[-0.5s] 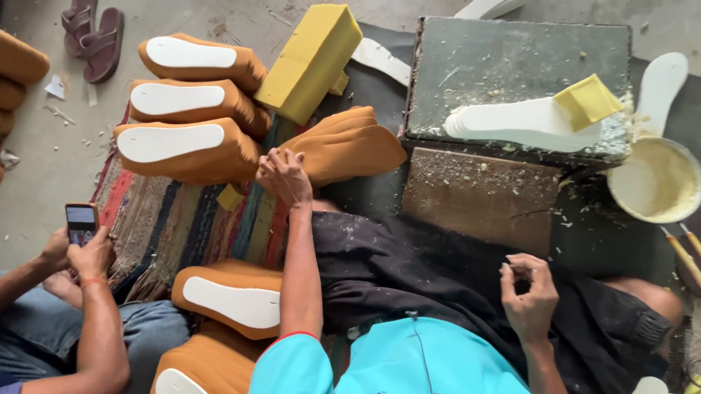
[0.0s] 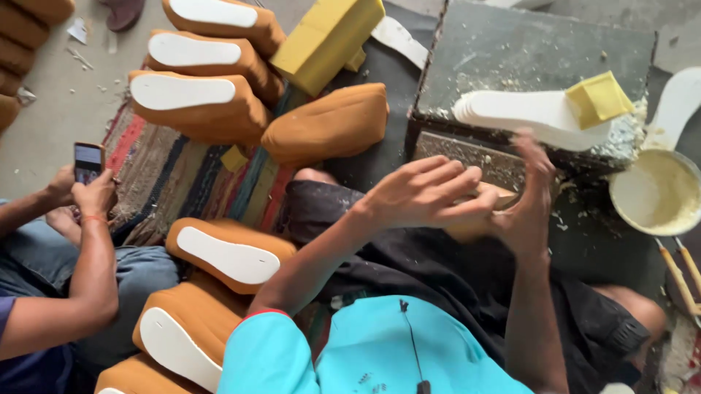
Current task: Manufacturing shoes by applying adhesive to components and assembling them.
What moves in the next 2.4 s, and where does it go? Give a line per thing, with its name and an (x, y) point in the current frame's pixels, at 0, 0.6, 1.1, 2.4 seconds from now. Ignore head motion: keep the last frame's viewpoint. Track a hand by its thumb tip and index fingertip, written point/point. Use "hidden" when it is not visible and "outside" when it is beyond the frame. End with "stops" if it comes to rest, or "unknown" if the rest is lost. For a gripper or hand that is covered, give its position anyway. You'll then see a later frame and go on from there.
brown oval fabric sole piece: (476, 213) (513, 205) (491, 202) (503, 200)
left hand: (456, 192)/(474, 183) (433, 181)/(435, 176) (428, 182)/(426, 175) (474, 126)/(481, 105)
right hand: (462, 195)/(507, 154) (580, 227)/(579, 216) (546, 211)/(554, 210) (581, 119)/(617, 97)

